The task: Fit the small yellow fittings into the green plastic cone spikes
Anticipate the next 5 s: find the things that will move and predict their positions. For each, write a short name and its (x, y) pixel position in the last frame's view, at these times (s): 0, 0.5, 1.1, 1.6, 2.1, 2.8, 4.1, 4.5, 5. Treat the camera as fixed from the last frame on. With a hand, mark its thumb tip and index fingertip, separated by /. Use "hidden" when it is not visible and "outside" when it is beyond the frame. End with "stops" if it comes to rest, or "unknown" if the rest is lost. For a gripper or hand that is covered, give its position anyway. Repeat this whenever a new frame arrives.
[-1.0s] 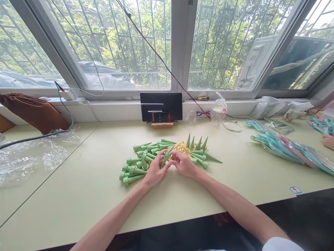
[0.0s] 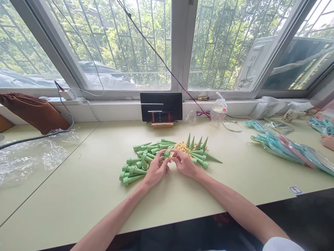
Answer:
green plastic cone spike: (168, 153) (168, 158) (168, 159) (167, 160) (168, 164) (167, 164) (167, 166) (170, 154) (170, 153)
left hand: (169, 159)/(168, 151) (171, 160)/(168, 152) (171, 161)/(169, 153) (170, 159)/(168, 152) (169, 158)/(169, 152) (169, 156)/(168, 154) (169, 157)/(169, 156) (169, 156)/(170, 152) (171, 159)/(169, 161)
right hand: (173, 158)/(169, 152) (175, 156)/(170, 152) (175, 156)/(171, 154) (172, 157)/(172, 159) (171, 160)/(175, 165) stops

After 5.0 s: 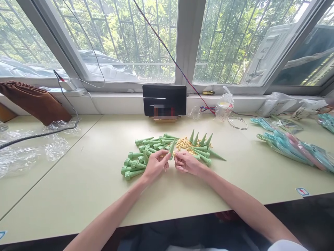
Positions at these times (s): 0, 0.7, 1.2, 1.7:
green plastic cone spike: (172, 149) (169, 154) (172, 154) (171, 156)
left hand: (173, 155)/(172, 157) (168, 150)/(168, 146) (173, 157)/(173, 152) (171, 156)/(169, 159)

